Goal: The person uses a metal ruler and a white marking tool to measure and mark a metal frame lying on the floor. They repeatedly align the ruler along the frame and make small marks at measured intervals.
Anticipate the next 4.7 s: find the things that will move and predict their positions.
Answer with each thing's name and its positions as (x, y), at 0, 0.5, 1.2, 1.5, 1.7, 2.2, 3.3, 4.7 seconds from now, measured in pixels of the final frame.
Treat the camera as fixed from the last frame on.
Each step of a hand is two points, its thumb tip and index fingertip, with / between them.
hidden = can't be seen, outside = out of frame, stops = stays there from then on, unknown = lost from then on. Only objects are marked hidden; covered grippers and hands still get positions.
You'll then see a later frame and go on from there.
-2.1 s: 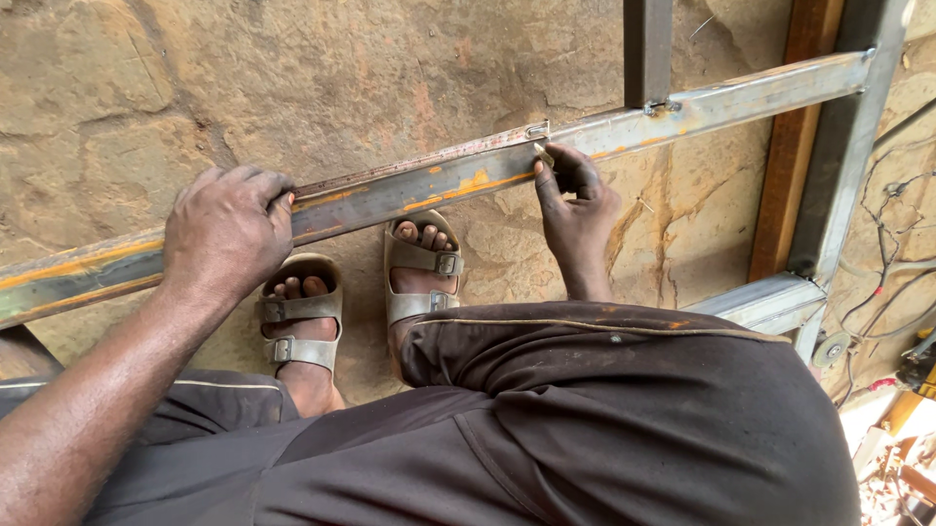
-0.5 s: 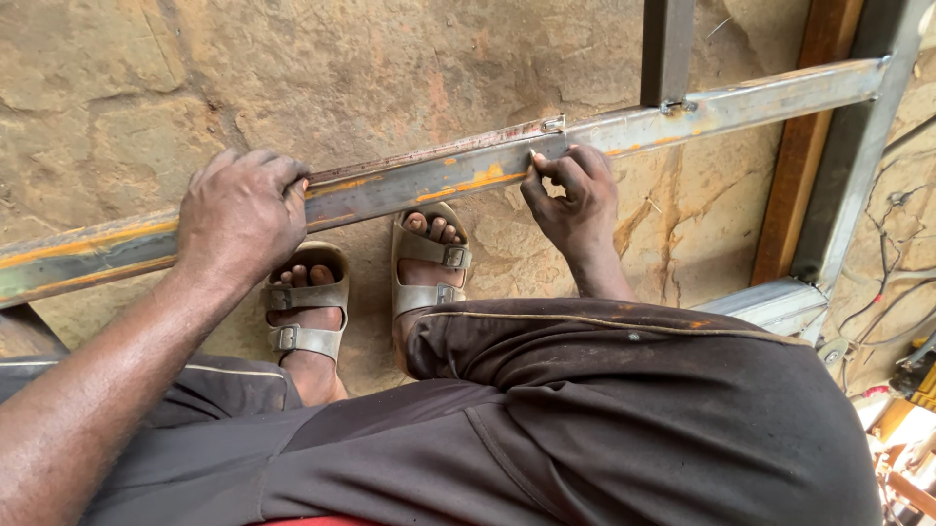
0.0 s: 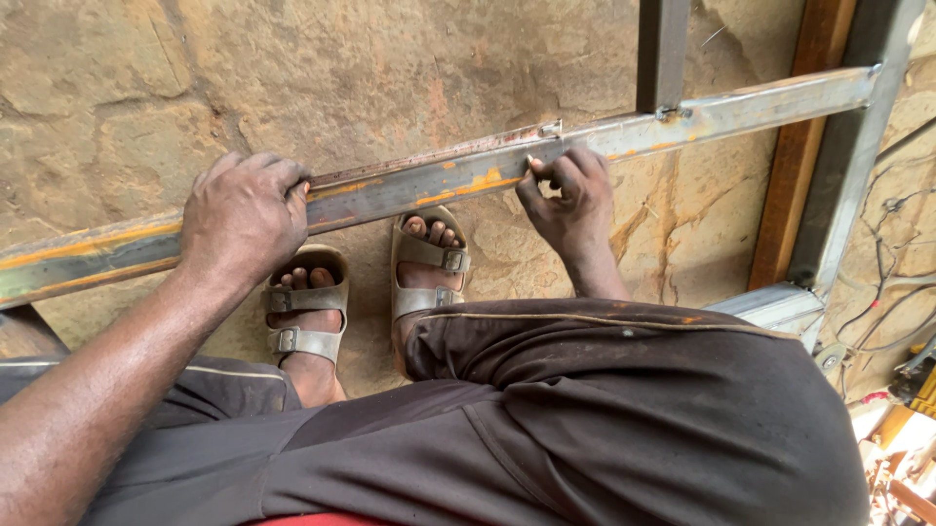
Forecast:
metal measuring tape: (431, 156) (430, 155) (444, 152) (486, 138) (491, 138) (500, 137) (542, 127) (544, 128)
small white chalk piece: (531, 161) (589, 160) (508, 214) (414, 240) (415, 240) (418, 238) (421, 233) hidden
left hand: (302, 188)/(301, 177) (301, 188)/(301, 178) (322, 184)/(317, 174) (364, 170)/(357, 162) (375, 167)/(364, 161) (385, 163)/(376, 158) (428, 154)/(424, 148) (420, 167)/(422, 167)
right hand: (529, 168)/(539, 175) (591, 173)/(596, 164) (514, 224)/(519, 213) (422, 248)/(424, 235) (427, 240)/(430, 229) (426, 238)/(430, 228) (421, 233)/(429, 227) (418, 233)/(431, 222)

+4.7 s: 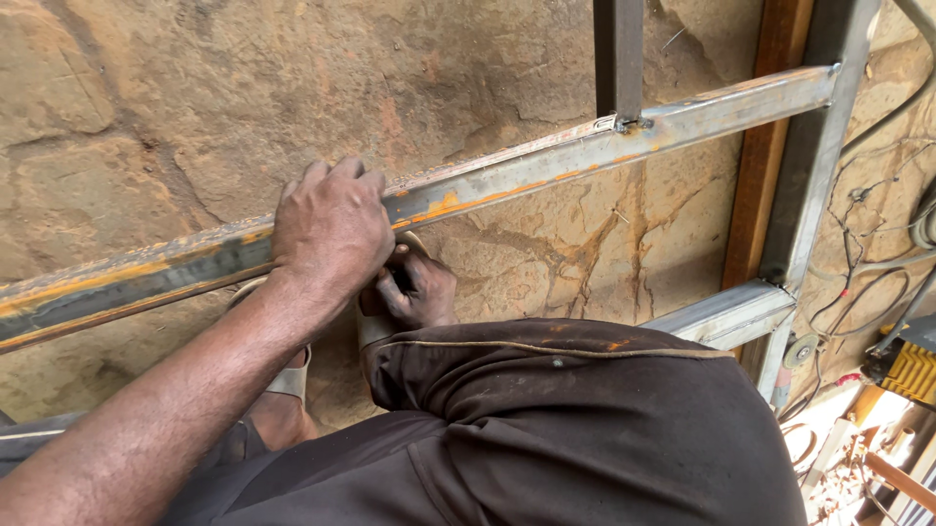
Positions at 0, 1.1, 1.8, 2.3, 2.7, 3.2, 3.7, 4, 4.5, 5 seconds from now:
metal measuring tape: (497, 156) (335, 189) (343, 203) stops
small white chalk piece: hidden (455, 236) (519, 196) (482, 188) (415, 201) (378, 206) (378, 207) (380, 212) (434, 206) (421, 199)
left hand: (368, 206)/(372, 204) (189, 253)/(183, 242) (201, 252)/(195, 240) stops
right hand: (378, 267)/(391, 253) (460, 253)/(465, 232) (516, 209)/(527, 192) (483, 199)/(491, 180) (420, 216)/(426, 199) (379, 218)/(384, 203) (378, 218)/(383, 209) (381, 222)/(394, 229) (437, 208)/(441, 204) (423, 206)/(429, 195)

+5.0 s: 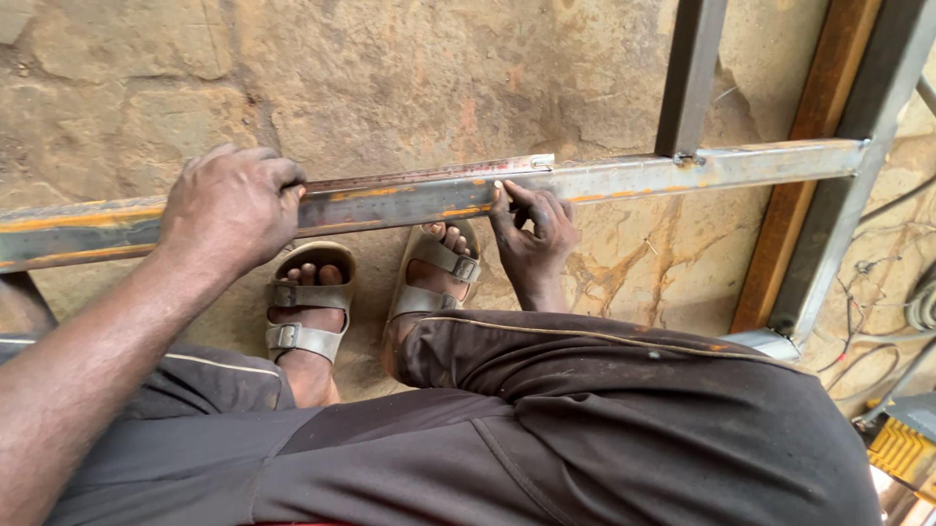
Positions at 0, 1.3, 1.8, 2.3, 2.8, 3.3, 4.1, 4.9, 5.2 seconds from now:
metal measuring tape: (427, 174) (427, 175) (429, 175) (428, 177) (426, 177) (506, 160) (558, 167) (555, 152) (442, 150)
small white chalk piece: (497, 186) (499, 192) (502, 191) (408, 269) (443, 250) hidden hidden hidden hidden
left hand: (301, 195)/(295, 186) (300, 195)/(294, 185) (301, 196)/(296, 185) (300, 197)/(295, 186) (301, 196)/(294, 186) (381, 176)/(381, 164) (446, 179)/(443, 177) (431, 169)/(417, 171) (317, 170)/(300, 164)
right hand: (497, 192)/(506, 183) (496, 197)/(506, 206) (502, 195)/(509, 202) (420, 269)/(422, 264) (440, 255)/(444, 247) (435, 248)/(442, 238) stops

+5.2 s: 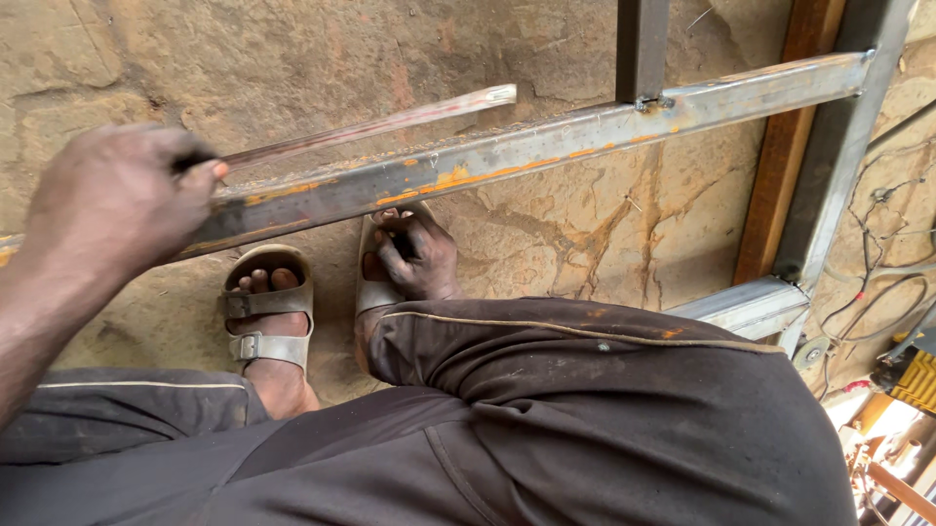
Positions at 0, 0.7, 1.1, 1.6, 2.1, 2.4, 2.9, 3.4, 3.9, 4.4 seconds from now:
metal measuring tape: (369, 127) (392, 153) (397, 152) (397, 151) (399, 151) (400, 151) (402, 152) (404, 152) (358, 141) (367, 163)
left hand: (219, 171)/(205, 167) (251, 193)/(236, 188) (260, 188)/(246, 184) (260, 187)/(248, 182) (262, 188)/(251, 182) (264, 188)/(250, 181) (267, 191)/(254, 181) (267, 188)/(255, 181) (209, 191)/(196, 186) (221, 202)/(209, 196)

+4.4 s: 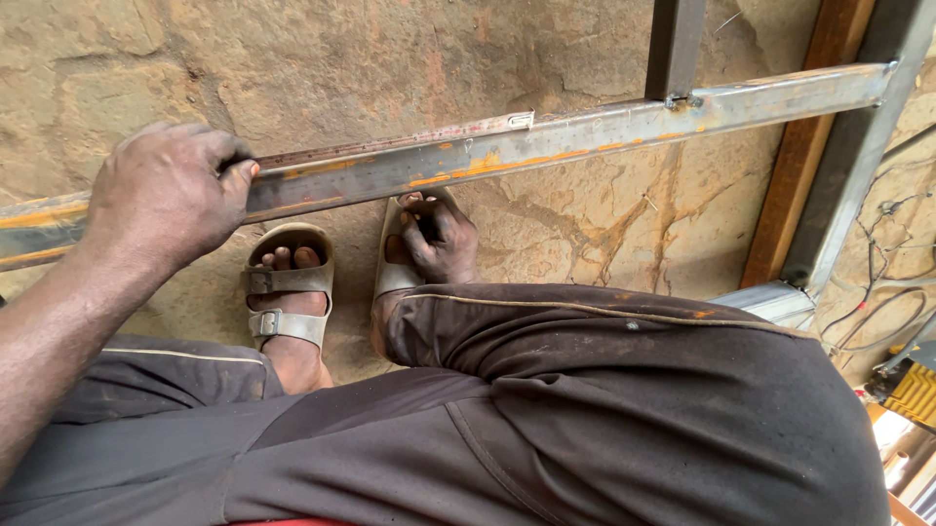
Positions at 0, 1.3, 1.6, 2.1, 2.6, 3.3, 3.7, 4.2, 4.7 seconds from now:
small white chalk piece: hidden (422, 201) (420, 201) (414, 194) (415, 196) (417, 191) (488, 143) (470, 136) (469, 138)
right hand: (399, 215)/(407, 199) (424, 206)/(427, 186) (423, 205)/(423, 187) (413, 202)/(418, 185) (418, 199)/(420, 185) (424, 195)/(425, 181) (485, 161)/(496, 141) (474, 150)/(480, 133) (470, 151)/(479, 139)

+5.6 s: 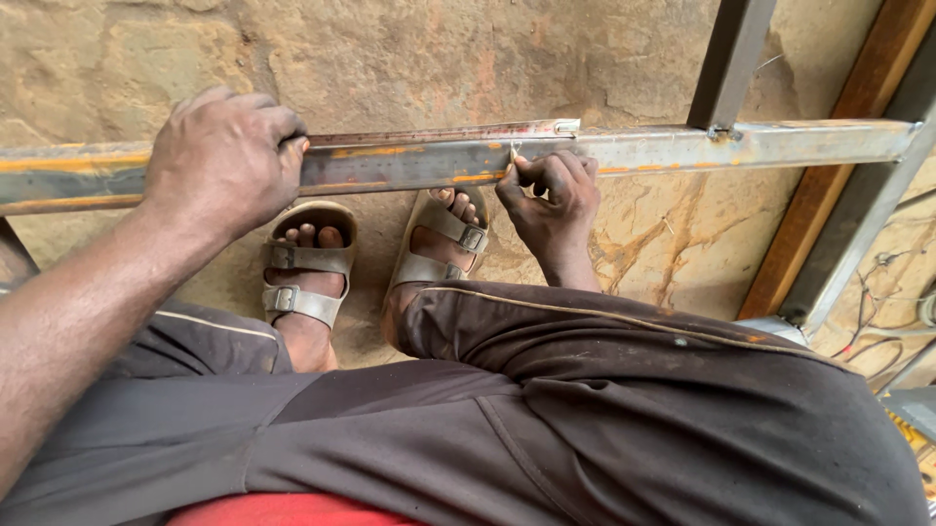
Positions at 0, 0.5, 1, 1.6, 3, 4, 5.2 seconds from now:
metal measuring tape: (440, 134) (441, 135) (440, 131) (283, 92) (313, 154) (332, 149) (337, 162)
small white chalk piece: (513, 153) (514, 178) (465, 233) hidden hidden (528, 170) (518, 174)
left hand: (304, 149)/(290, 139) (305, 150)/(290, 137) (303, 145)/(289, 137) (127, 79)/(131, 73) (174, 155)/(171, 145) (188, 159)/(186, 149) (197, 161)/(203, 152)
right hand: (512, 165)/(524, 178) (514, 190)/(524, 197) (482, 233)/(478, 224) (901, 293)/(930, 277) (464, 265)/(462, 245) (526, 177)/(538, 176) (517, 172)/(528, 161)

